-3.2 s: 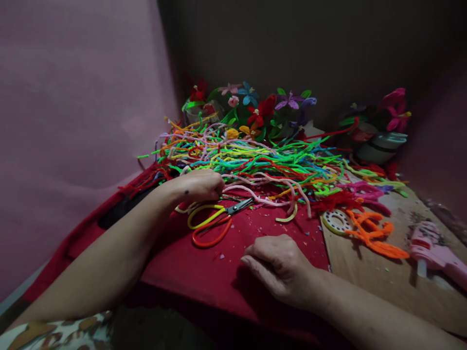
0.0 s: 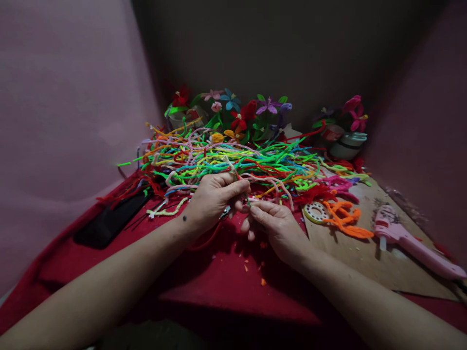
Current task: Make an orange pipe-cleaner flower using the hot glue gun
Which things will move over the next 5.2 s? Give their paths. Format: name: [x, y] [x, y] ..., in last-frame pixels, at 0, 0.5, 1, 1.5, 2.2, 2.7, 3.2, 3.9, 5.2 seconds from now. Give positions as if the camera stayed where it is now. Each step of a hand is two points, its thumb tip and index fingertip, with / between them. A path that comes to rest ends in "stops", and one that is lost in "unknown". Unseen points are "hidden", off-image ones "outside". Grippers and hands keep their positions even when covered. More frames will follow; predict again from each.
thin flower stem with white stamens: [239, 181] [239, 177] [243, 183] [241, 167] [269, 159] [284, 188] [289, 192] [336, 201] [267, 165]
orange pipe-cleaner petal: hidden hidden hidden hidden hidden hidden [350, 204] [364, 203] [298, 160]
pink hot glue gun: [403, 238] [403, 238] [403, 238] [403, 238] [403, 238] [403, 238] [403, 238] [403, 238] [450, 165]
left hand: [251, 182]/[248, 197] [253, 184]/[247, 197] [254, 189]/[251, 201] [252, 164]/[253, 174] [276, 163]/[275, 170] [288, 188]/[283, 197] [296, 196]/[288, 204] [348, 213]/[335, 220] [287, 175]/[284, 182]
right hand: [251, 206]/[242, 214] [253, 204]/[242, 211] [250, 207]/[251, 221] [249, 209]/[244, 217] [310, 201]/[302, 209] [371, 207]/[359, 207] [375, 202]/[370, 209] [421, 195]/[394, 184] [445, 186]/[419, 181]

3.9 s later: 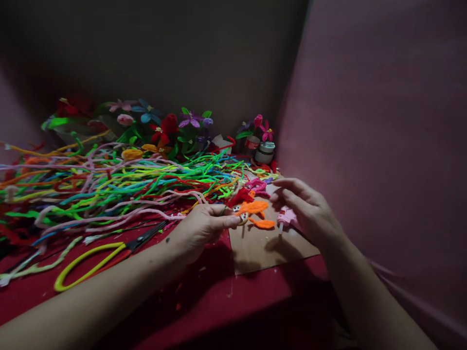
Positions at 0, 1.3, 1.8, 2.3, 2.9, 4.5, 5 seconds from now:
thin flower stem with white stamens: [235, 210] [166, 189] [147, 195] [145, 201] [143, 200] stops
orange pipe-cleaner petal: [253, 207] [198, 180] [178, 180] [177, 185] [174, 185] [176, 191] [175, 190]
pink hot glue gun: [290, 218] [276, 178] [228, 201] [227, 211] [227, 214] [221, 217] [255, 212]
left hand: [241, 219]/[237, 226] [186, 195]/[188, 202] [173, 196]/[172, 199] [182, 206]/[172, 214] [181, 209]/[168, 216] stops
right hand: [283, 194]/[273, 187] [282, 190]/[273, 187] [228, 222]/[222, 211] [226, 230]/[217, 217] [228, 238]/[221, 233] [229, 236]/[225, 221] unknown

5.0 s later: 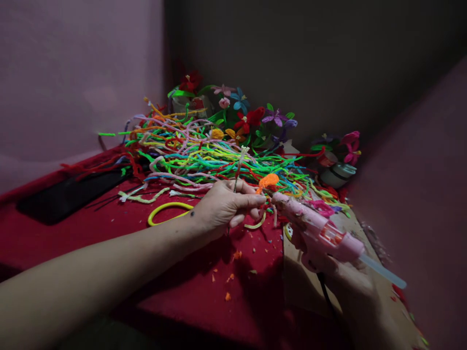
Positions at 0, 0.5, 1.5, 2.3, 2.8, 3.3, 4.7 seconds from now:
thin flower stem with white stamens: [236, 178] [245, 180] [266, 199] [274, 201] [282, 212] [282, 215] [286, 215]
orange pipe-cleaner petal: [269, 181] [270, 175] [294, 194] [321, 204] [312, 205] [310, 207] [316, 211]
pink hot glue gun: [354, 245] [383, 256] [399, 285] stops
left hand: [266, 198]/[258, 203] [263, 192]/[258, 200] [281, 220]/[279, 230] [277, 209]/[277, 225] [282, 221]/[272, 219] [282, 224]/[274, 225] [290, 224]/[281, 230]

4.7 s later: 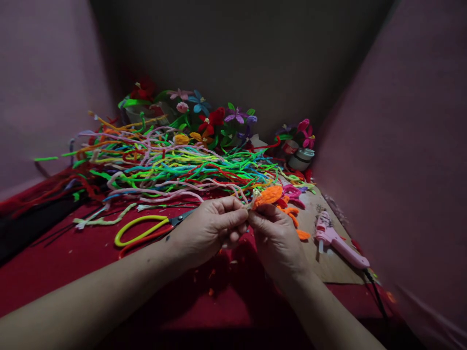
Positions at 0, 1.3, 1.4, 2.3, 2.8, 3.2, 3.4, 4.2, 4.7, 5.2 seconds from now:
thin flower stem with white stamens: [247, 205] [238, 196] [240, 195] [241, 212] [243, 208] [234, 201] [240, 206] [251, 220] [237, 207] [237, 205]
orange pipe-cleaner petal: [269, 195] [253, 178] [254, 179] [257, 196] [258, 193] [250, 184] [260, 189] [261, 207] [259, 189] [257, 189]
orange pipe-cleaner petal: [302, 235] [298, 232] [296, 230] [256, 229] [252, 227] [278, 206] [274, 202] [278, 214] [264, 211] [263, 212]
left hand: [251, 212]/[245, 219] [243, 201]/[234, 208] [244, 202]/[234, 209] [248, 214]/[242, 224] [249, 211]/[241, 221] [241, 205]/[243, 209] [247, 212]/[250, 217] [257, 228]/[253, 237] [243, 209]/[242, 218] [244, 207]/[238, 216]
right hand: [248, 214]/[255, 209] [292, 230]/[287, 228] [286, 228]/[282, 224] [279, 245]/[284, 244] [274, 238]/[257, 252] [267, 228]/[267, 225] [261, 223]/[261, 227] [264, 212]/[263, 214] [265, 215]/[267, 219] [341, 239]/[341, 228]

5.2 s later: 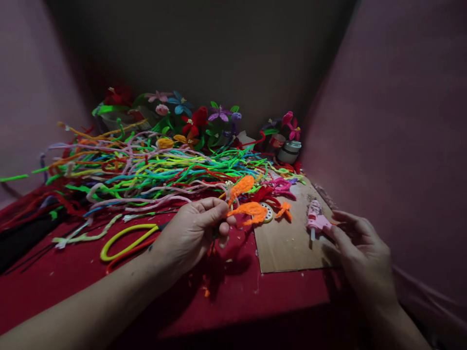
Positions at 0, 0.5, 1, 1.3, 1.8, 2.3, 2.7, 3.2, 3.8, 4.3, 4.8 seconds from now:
thin flower stem with white stamens: [224, 204] [221, 197] [223, 198] [224, 201] [225, 202] [224, 203] [225, 203] [221, 200] [225, 200] [196, 190] [219, 201]
orange pipe-cleaner petal: [243, 186] [238, 179] [240, 181] [240, 183] [240, 184] [240, 185] [240, 185] [237, 180] [240, 182] [210, 152] [237, 177]
orange pipe-cleaner petal: [249, 208] [247, 201] [248, 202] [247, 203] [246, 205] [246, 206] [246, 205] [245, 201] [248, 202] [226, 175] [250, 196]
orange pipe-cleaner petal: [258, 218] [258, 218] [258, 218] [258, 218] [258, 218] [258, 218] [258, 218] [258, 218] [258, 218] [248, 228] [235, 238]
pink hot glue gun: [320, 222] [320, 221] [354, 216] [313, 250] [295, 254] [299, 252] [299, 252] [324, 227] [329, 238] stops
left hand: [231, 205]/[226, 215] [227, 200]/[222, 209] [231, 202]/[224, 211] [231, 203]/[226, 212] [232, 204]/[227, 213] [232, 205]/[229, 214] [232, 204]/[227, 214] [228, 202]/[224, 210] [231, 204]/[227, 213] [205, 181]/[200, 186] [226, 201]/[226, 210]
right hand: [329, 226]/[329, 215] [324, 230]/[320, 224] [343, 233]/[344, 215] [309, 279]/[304, 247] [300, 277]/[287, 247] [299, 281]/[287, 249] [302, 279]/[286, 252] [333, 247]/[328, 225] [273, 248]/[264, 224] [247, 245]/[233, 244] [249, 204]/[250, 187]

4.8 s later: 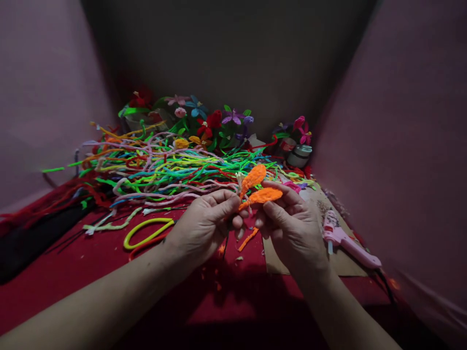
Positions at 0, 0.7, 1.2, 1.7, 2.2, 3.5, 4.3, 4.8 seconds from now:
thin flower stem with white stamens: [236, 198] [245, 207] [247, 209] [250, 213] [238, 198] [237, 200] [235, 196] [243, 204]
orange pipe-cleaner petal: [254, 177] [262, 186] [259, 184] [255, 184] [242, 169] [239, 179] [238, 177] [250, 184]
orange pipe-cleaner petal: [266, 195] [272, 209] [271, 204] [272, 204] [255, 184] [251, 185] [251, 181] [262, 191]
orange pipe-cleaner petal: [252, 235] [252, 235] [252, 235] [252, 235] [252, 235] [246, 225] [262, 209] [267, 207]
left hand: [243, 199]/[242, 207] [250, 209]/[243, 215] [253, 218]/[244, 219] [253, 226]/[249, 224] [243, 202]/[244, 207] [245, 201]/[240, 212] [242, 200]/[245, 206] [250, 211]/[251, 214]
right hand: [265, 203]/[265, 186] [267, 211]/[269, 206] [265, 204]/[270, 202] [264, 204]/[272, 201] [267, 206]/[268, 193] [273, 247]/[273, 238] [263, 230]/[265, 226] [264, 219]/[265, 215]

